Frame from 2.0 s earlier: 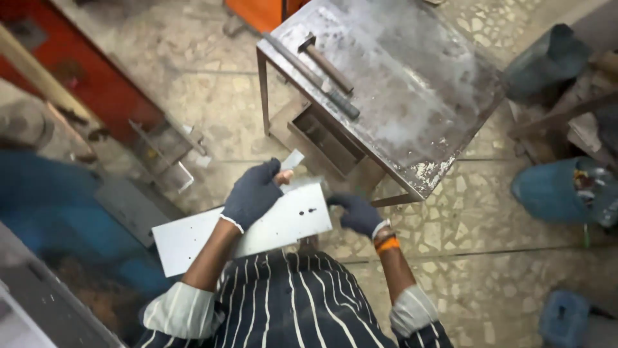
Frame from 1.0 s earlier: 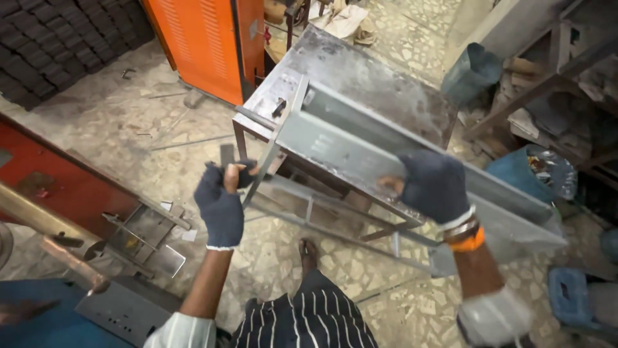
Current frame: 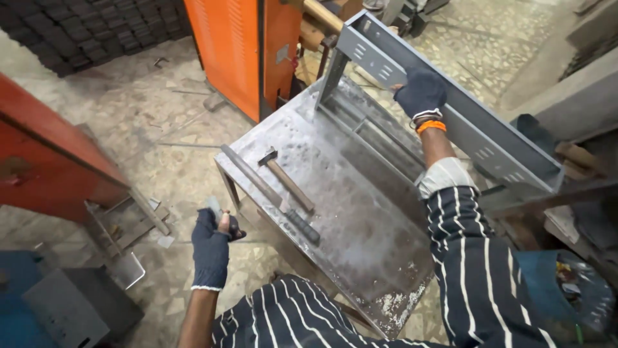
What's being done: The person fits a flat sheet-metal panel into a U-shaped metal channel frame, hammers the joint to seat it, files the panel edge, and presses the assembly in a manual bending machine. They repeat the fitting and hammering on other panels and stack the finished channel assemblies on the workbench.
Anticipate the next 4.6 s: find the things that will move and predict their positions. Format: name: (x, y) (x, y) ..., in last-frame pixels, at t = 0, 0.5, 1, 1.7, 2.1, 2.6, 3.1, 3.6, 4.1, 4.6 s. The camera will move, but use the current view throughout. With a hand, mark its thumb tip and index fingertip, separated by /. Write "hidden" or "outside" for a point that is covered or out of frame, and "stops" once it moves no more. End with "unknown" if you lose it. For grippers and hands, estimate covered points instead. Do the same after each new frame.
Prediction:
grey sheet-metal channel frame: (425, 145) (372, 142) stops
flat metal file with dark handle: (270, 195) (270, 195) (250, 202) outside outside outside outside outside outside outside
small flat metal strip: (214, 208) (213, 230) (103, 321) outside outside outside outside outside outside outside
left hand: (226, 215)/(227, 216) (229, 225)/(225, 238) (115, 310)/(130, 301) outside outside outside outside outside outside outside
right hand: (392, 87)/(405, 74) (321, 171)/(324, 149) (285, 204)/(286, 198) outside outside outside outside outside outside outside

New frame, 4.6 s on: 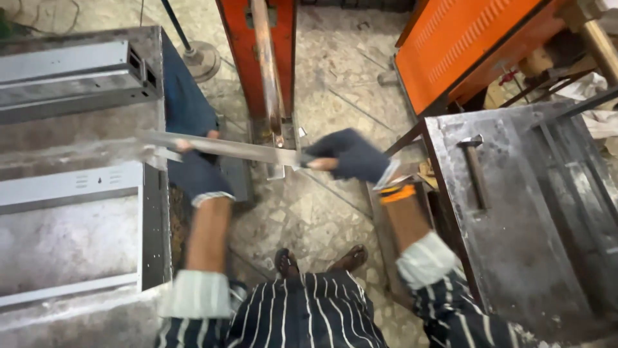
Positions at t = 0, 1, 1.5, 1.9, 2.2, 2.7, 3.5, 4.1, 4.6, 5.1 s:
grey sheet-metal channel frame: (63, 232) (63, 232) (63, 232) (63, 232) (63, 232) (63, 232) (40, 232) (118, 241) (281, 239) (417, 218)
flat metal file with dark handle: (256, 153) (306, 183) (467, 189) (460, 167) (457, 164) stops
small flat metal strip: (168, 155) (251, 178) (357, 176) (371, 169) (334, 167) (235, 190) hidden hidden (375, 186) (376, 202)
left hand: (179, 141)/(178, 137) (266, 170)/(263, 168) (367, 177)/(371, 182) (380, 169)/(385, 174) (343, 168)/(349, 171) (241, 186)/(249, 187) (154, 210)/(148, 210) (247, 216)/(243, 209) (386, 196)/(373, 200) (387, 201)/(381, 215)
right hand: (312, 166)/(306, 156) (337, 211)/(338, 189) (458, 204)/(470, 202) (459, 184)/(468, 185) (449, 179)/(454, 174) (277, 204)/(276, 199) (255, 222)/(254, 218) (272, 211)/(270, 208) (356, 178)/(339, 178) (393, 191)/(375, 185)

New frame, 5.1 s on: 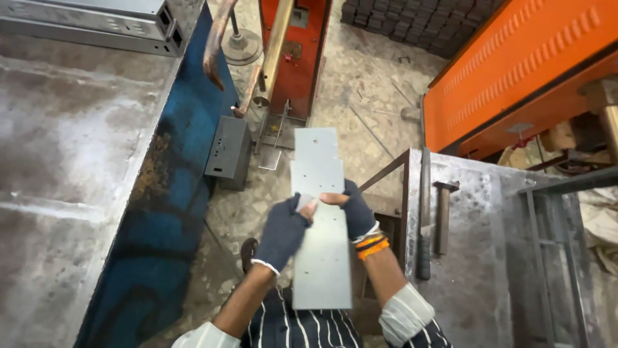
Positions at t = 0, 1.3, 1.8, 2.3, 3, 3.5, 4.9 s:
grey sheet-metal channel frame: (320, 222) (207, 137) (181, 109) (200, 110) (186, 97) (178, 96) (222, 117)
small flat metal strip: (305, 202) (264, 168) (233, 139) (220, 105) hidden hidden hidden
left hand: (313, 203)/(308, 217) (268, 170)/(267, 188) (234, 140)/(240, 153) (218, 109)/(214, 119) (240, 98)/(244, 86) (239, 90)/(239, 70) (241, 98)/(244, 82)
right hand: (325, 198)/(316, 188) (278, 130)/(289, 121) (245, 154)/(271, 96) (247, 153)/(266, 99) (248, 155)/(264, 100) (248, 156)/(266, 101) (253, 153)/(266, 100)

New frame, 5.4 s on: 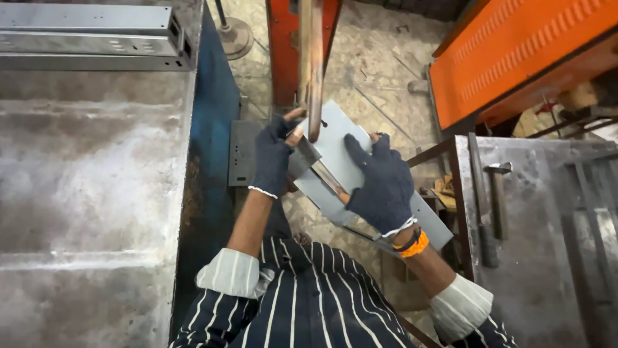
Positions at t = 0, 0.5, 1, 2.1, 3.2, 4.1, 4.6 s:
grey sheet-metal channel frame: (357, 184) (358, 182) (358, 183) (361, 182) (360, 185) (358, 177) (366, 174)
left hand: (301, 128)/(299, 111) (305, 136)/(311, 120) (305, 133)/(306, 118) (305, 139)/(303, 127) (314, 145)/(295, 125) (313, 137)/(301, 115) (326, 154)/(300, 123)

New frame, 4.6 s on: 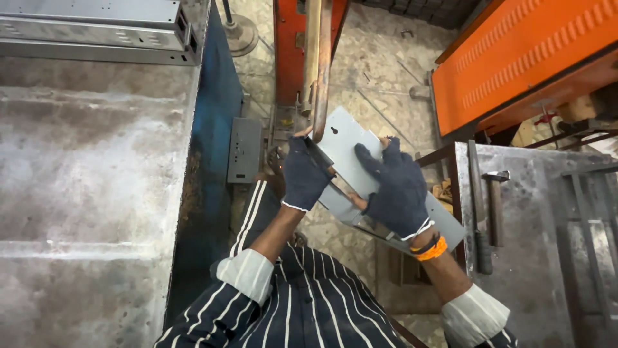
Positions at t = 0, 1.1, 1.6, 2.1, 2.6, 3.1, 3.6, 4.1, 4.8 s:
grey sheet-metal channel frame: (372, 184) (381, 183) (376, 188) (365, 200) (340, 208) (355, 258) (354, 278) (388, 267) (369, 221)
small flat metal strip: hidden hidden hidden hidden hidden hidden (320, 192) (346, 190) (401, 193)
left hand: (333, 162)/(309, 130) (337, 170)/(312, 142) (337, 168)/(315, 133) (334, 173)/(307, 121) (326, 167)/(318, 128) (301, 202)/(317, 192) (304, 197)/(307, 202) (330, 191)/(327, 199) (389, 195)/(381, 204)
right hand: (352, 197)/(357, 148) (365, 205)/(362, 154) (359, 204)/(362, 155) (349, 209)/(370, 154) (328, 194)/(376, 150) (331, 252)/(378, 200) (330, 286)/(387, 239) (437, 327)/(517, 270) (505, 213)/(518, 204)

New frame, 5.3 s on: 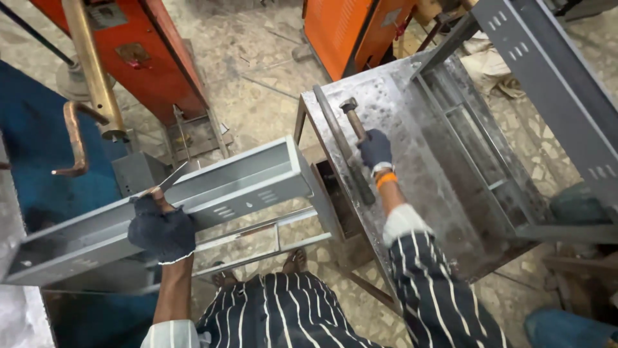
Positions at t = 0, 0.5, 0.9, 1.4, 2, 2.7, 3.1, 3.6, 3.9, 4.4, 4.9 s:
grey sheet-metal channel frame: (174, 222) (169, 220) (149, 227) (145, 240) (160, 232) (172, 235) (176, 234) (183, 230) (208, 218) (151, 225) (117, 252)
hammer with wooden handle: (359, 130) (330, 218) (322, 192) (328, 187) (327, 192) (367, 143) (363, 144) stops
small flat metal strip: (173, 177) (171, 166) (159, 168) (153, 179) (158, 179) (177, 189) (185, 188) (213, 190) (185, 186) (98, 195) outside
left hand: (159, 195)/(161, 193) (152, 183)/(154, 186) (148, 190)/(148, 186) (131, 191)/(137, 199) (138, 188)/(143, 196) (157, 198)/(159, 205) (167, 193)/(170, 206) (197, 196)/(195, 196) (180, 202)/(172, 194) (201, 216)/(189, 201) outside
right hand: (356, 141)/(362, 142) (329, 219)/(346, 195) (321, 202)/(331, 189) (331, 200)/(332, 198) (336, 200)/(330, 216) (360, 153)/(363, 140) (354, 129)/(358, 117) (218, 232)/(226, 222) (260, 218)/(272, 203) (217, 221)/(225, 205) (221, 217)/(229, 217)

